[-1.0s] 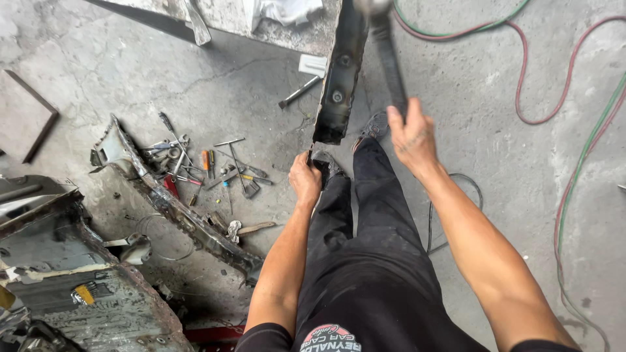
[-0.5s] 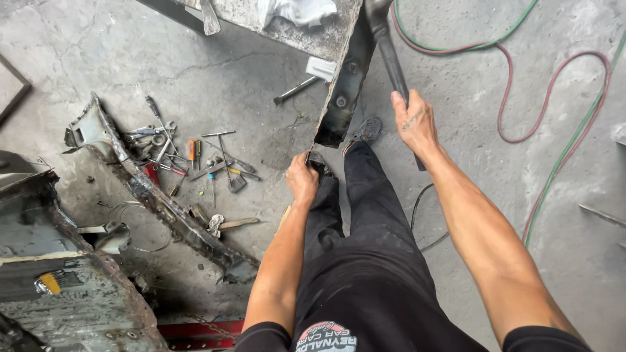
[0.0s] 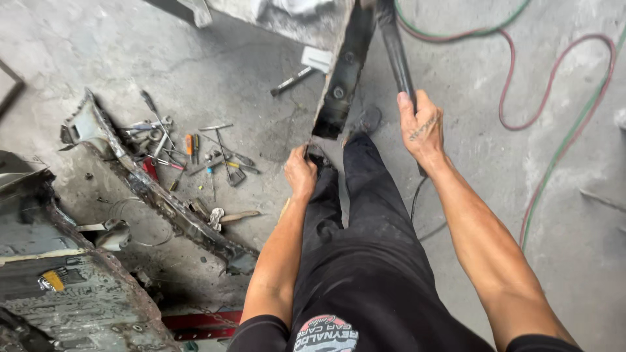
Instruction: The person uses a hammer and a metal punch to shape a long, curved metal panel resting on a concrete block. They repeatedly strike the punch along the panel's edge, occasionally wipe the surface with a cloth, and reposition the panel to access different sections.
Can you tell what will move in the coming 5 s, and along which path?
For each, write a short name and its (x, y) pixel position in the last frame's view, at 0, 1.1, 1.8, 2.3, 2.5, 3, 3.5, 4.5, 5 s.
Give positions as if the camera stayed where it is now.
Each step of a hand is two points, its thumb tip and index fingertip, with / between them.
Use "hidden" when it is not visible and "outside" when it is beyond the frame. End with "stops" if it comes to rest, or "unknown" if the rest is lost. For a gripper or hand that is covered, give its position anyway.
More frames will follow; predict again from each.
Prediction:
ball-peen hammer with dark handle: (398, 61) (384, 73) (389, 89) (390, 96) (385, 114) (378, 114) (403, 84) (513, 15) (431, 53)
long dark metal channel panel: (344, 70) (345, 70) (344, 76) (343, 77) (342, 80) (349, 55) (344, 56) (338, 67) (339, 75)
left hand: (305, 155)/(305, 143) (307, 156)/(307, 142) (308, 158)/(308, 145) (307, 154)/(306, 144) (306, 156)/(304, 144) (306, 157)/(306, 146) (297, 162)/(295, 152) (263, 177)/(264, 166) (264, 181)/(264, 173)
right hand: (402, 102)/(407, 111) (394, 110)/(402, 121) (398, 118)/(409, 128) (400, 135)/(411, 146) (394, 142)/(406, 147) (391, 146)/(403, 154) (407, 120)/(410, 137) (453, 83)/(450, 91) (421, 89)/(418, 111)

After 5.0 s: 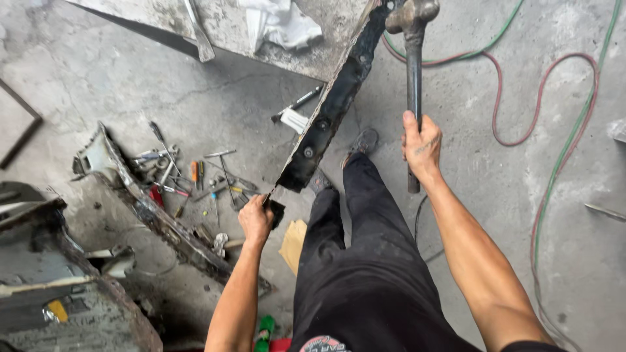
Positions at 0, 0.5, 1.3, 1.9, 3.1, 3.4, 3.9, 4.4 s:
ball-peen hammer with dark handle: (414, 78) (384, 76) (423, 65) (432, 57) (364, 96) (355, 99) (383, 98) (412, 62)
long dark metal channel panel: (334, 101) (332, 95) (333, 94) (323, 96) (331, 95) (331, 95) (336, 68) (326, 71)
white cloth rag: (279, 23) (279, 23) (279, 23) (279, 23) (306, 11) (358, 65) (326, 101) (310, 103)
left hand: (265, 202)/(265, 195) (268, 199)/(265, 198) (277, 188)/(274, 187) (284, 188)/(278, 190) (280, 15)/outside (315, 96)/(309, 72) (300, 117)/(298, 110) (297, 98)/(290, 95)
right hand: (407, 110)/(407, 130) (383, 102)/(391, 114) (416, 100)/(416, 120) (416, 84)/(417, 103) (369, 129)/(379, 135) (362, 132)/(373, 140) (387, 133)/(390, 144) (407, 100)/(410, 122)

